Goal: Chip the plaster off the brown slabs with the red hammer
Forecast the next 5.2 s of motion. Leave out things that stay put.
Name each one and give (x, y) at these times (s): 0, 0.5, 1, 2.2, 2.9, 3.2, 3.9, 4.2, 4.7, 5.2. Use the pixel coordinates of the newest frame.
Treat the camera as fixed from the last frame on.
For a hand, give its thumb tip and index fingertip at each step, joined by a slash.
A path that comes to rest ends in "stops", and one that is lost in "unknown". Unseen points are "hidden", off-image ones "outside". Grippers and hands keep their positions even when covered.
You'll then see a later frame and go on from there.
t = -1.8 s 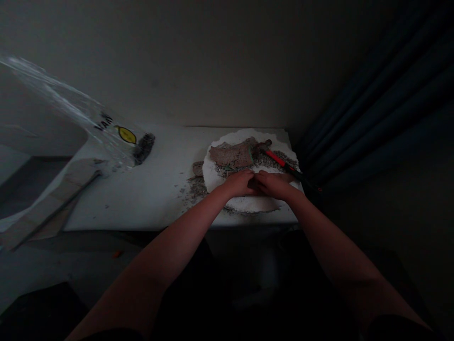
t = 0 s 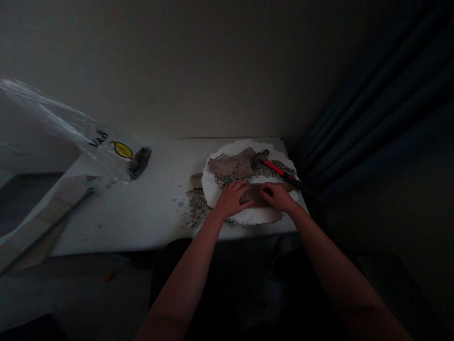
left hand: (253, 201)/(251, 188) (253, 206)/(253, 189) (253, 206)/(253, 189) (253, 202)/(254, 191) (209, 219)/(203, 220) (204, 205)/(202, 205) (247, 209)/(249, 198) (247, 208)/(248, 197) (247, 208)/(248, 196) (226, 206)/(224, 210)
right hand: (261, 194)/(260, 195) (257, 199)/(256, 198) (255, 199)/(255, 197) (255, 190)/(255, 192) (256, 199)/(255, 199) (256, 199)/(255, 199) (254, 199)/(254, 197) (255, 199)/(254, 198) (257, 192)/(256, 193) (251, 196)/(251, 194)

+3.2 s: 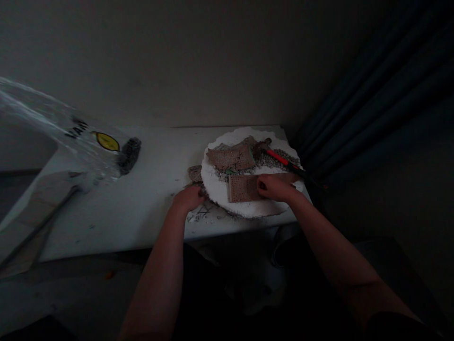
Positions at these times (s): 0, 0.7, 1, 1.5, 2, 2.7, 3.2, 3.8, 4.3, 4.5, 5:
left hand: (205, 199)/(203, 199) (251, 201)/(252, 189) (251, 200)/(251, 189) (252, 200)/(252, 188) (230, 199)/(228, 203) (209, 200)/(207, 200) (213, 201)/(209, 200) (242, 193)/(241, 185) (255, 199)/(253, 187) (255, 200)/(253, 187) (240, 191)/(239, 193)

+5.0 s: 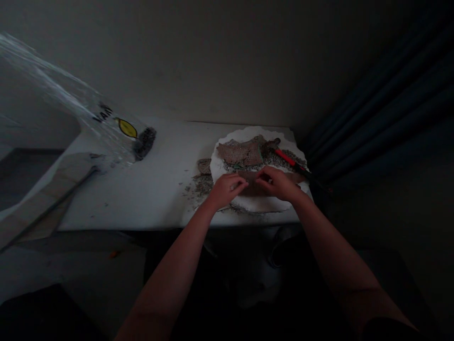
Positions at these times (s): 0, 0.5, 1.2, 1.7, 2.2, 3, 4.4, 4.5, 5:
left hand: (246, 185)/(244, 188) (215, 204)/(212, 206) (218, 195)/(214, 192) (212, 173)/(213, 170) (257, 194)/(257, 182) (258, 194)/(257, 183) (259, 194)/(257, 181) (259, 194)/(257, 180) (243, 180)/(243, 182)

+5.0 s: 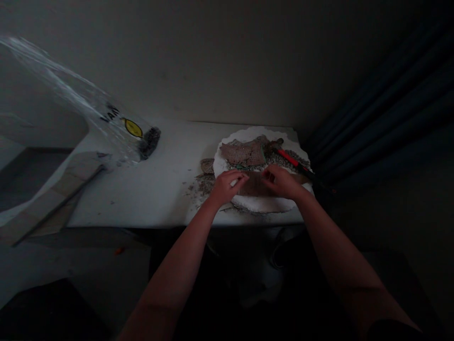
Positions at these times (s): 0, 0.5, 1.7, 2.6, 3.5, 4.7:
left hand: (246, 179)/(246, 181) (201, 185)/(200, 189) (215, 200)/(213, 202) (209, 197)/(208, 196) (260, 179)/(258, 178) (259, 182)/(257, 183)
right hand: (262, 182)/(262, 181) (260, 185)/(259, 185) (264, 180)/(261, 182) (232, 218)/(226, 215) (301, 175)/(302, 168) (299, 174)/(300, 167)

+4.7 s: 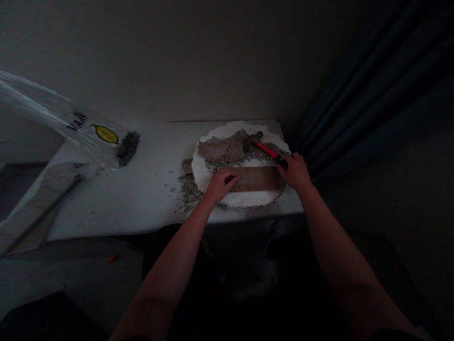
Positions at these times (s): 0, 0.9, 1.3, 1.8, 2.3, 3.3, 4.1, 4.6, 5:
red and black hammer: (272, 154) (275, 155) (272, 166) (265, 188) (259, 196) (248, 207) (256, 205) (251, 209) (250, 208)
left hand: (238, 178)/(237, 180) (239, 179)/(238, 181) (240, 178)/(239, 180) (239, 178)/(239, 180) (240, 179)/(239, 182) (241, 180)/(238, 183) (240, 181)/(239, 182) (245, 188)/(236, 162) (245, 188)/(238, 165)
right hand: (279, 166)/(280, 160) (293, 177)/(289, 157) unknown

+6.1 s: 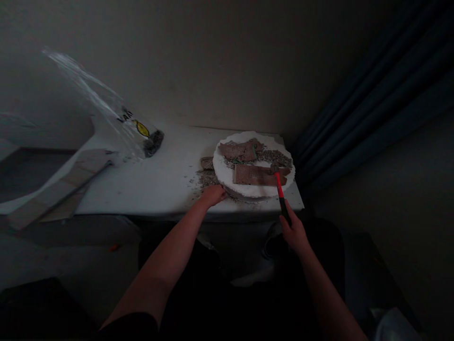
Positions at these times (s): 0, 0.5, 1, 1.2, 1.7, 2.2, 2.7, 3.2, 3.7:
left hand: (225, 198)/(223, 199) (225, 197)/(223, 197) (215, 174)/(214, 171) (234, 169)/(233, 168) (255, 177)/(254, 178) stops

